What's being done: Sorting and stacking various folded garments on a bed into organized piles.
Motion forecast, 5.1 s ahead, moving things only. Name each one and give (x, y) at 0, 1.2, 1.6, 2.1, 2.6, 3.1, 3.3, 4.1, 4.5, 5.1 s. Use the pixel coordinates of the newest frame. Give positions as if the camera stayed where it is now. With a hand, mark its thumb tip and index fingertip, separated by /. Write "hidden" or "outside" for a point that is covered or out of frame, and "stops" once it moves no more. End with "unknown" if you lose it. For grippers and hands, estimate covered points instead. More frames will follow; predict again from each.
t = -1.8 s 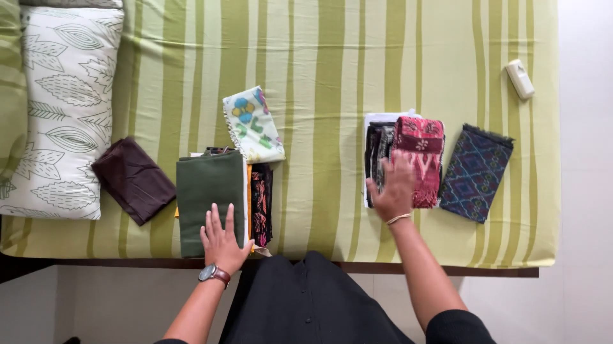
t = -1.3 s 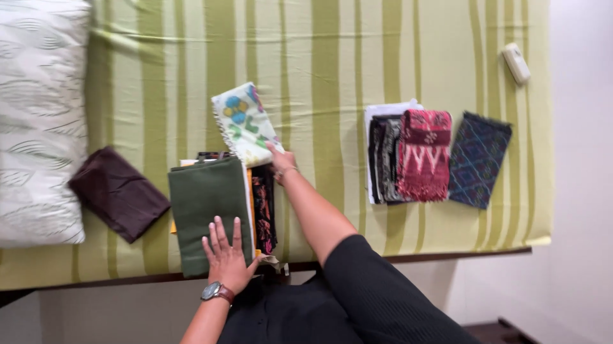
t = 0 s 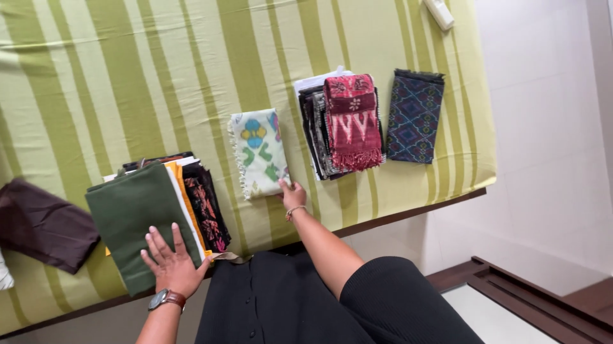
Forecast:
white floral fringed cloth: (259, 153) (256, 156) (256, 156) (256, 156) (261, 154) (303, 214) (316, 226) (249, 154) (253, 152) (253, 152)
dark blue patterned cloth: (415, 117) (436, 111) (386, 89) (193, 229) (184, 225) (231, 159) (255, 149) stops
olive green folded garment: (144, 226) (144, 226) (144, 226) (144, 226) (144, 226) (144, 226) (144, 226) (144, 226) (144, 226) (132, 232)
left hand: (209, 260)/(170, 225) (222, 239)/(174, 215) (265, 199)/(280, 167) (186, 256)/(189, 254) (153, 256)/(162, 249) (211, 175)/(222, 165) (251, 193)/(240, 190) (228, 248)/(225, 231) (173, 281)/(165, 254) (149, 265)/(149, 254)
right hand: (278, 180)/(283, 184) (459, 124)/(493, 127) (391, 135)/(437, 109) (279, 188)/(290, 174) (272, 183)/(285, 173) (322, 236)/(326, 214) (336, 245)/(336, 223) (279, 186)/(292, 177) (265, 217)/(270, 213) (238, 236)/(240, 230)

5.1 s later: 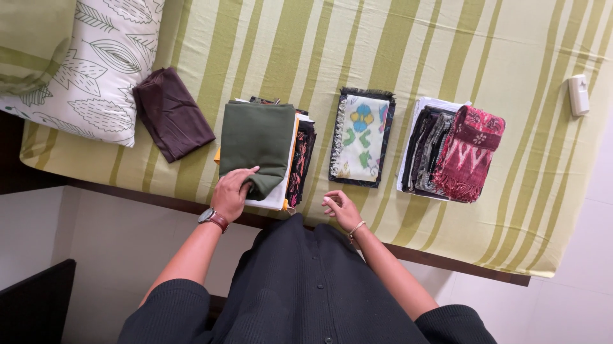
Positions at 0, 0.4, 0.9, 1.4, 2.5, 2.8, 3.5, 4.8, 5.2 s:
white floral fringed cloth: (360, 138) (360, 138) (360, 138) (360, 138) (360, 139) (364, 137) (539, 201) (480, 207) (480, 207)
olive green folded garment: (257, 149) (264, 152) (307, 178) (333, 188) (319, 181) (313, 179) (367, 141) (370, 138) (365, 137)
left hand: (253, 182)/(255, 174) (275, 195)/(278, 184) (270, 177)/(288, 174) (312, 172)/(313, 163) (305, 185)/(310, 187) (298, 180)/(305, 182) (354, 135)/(342, 129) (368, 125)/(365, 113) (363, 119)/(356, 114)
right hand: (323, 198)/(323, 195) (273, 171)/(273, 169) (323, 212)/(324, 193) (343, 216)/(341, 197) (355, 164)/(374, 160) (367, 158)/(376, 147) (521, 239)/(544, 227) (381, 195)/(387, 192) (376, 152)/(390, 147)

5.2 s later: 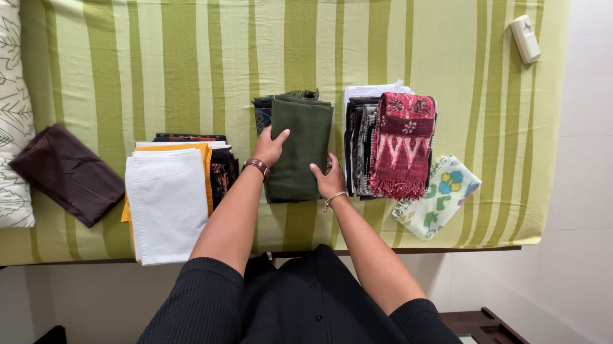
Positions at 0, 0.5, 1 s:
left hand: (290, 130)/(284, 125) (257, 132)/(266, 135) (286, 141)/(268, 119)
right hand: (314, 164)/(329, 152) (316, 168)/(323, 161) (298, 183)/(302, 159)

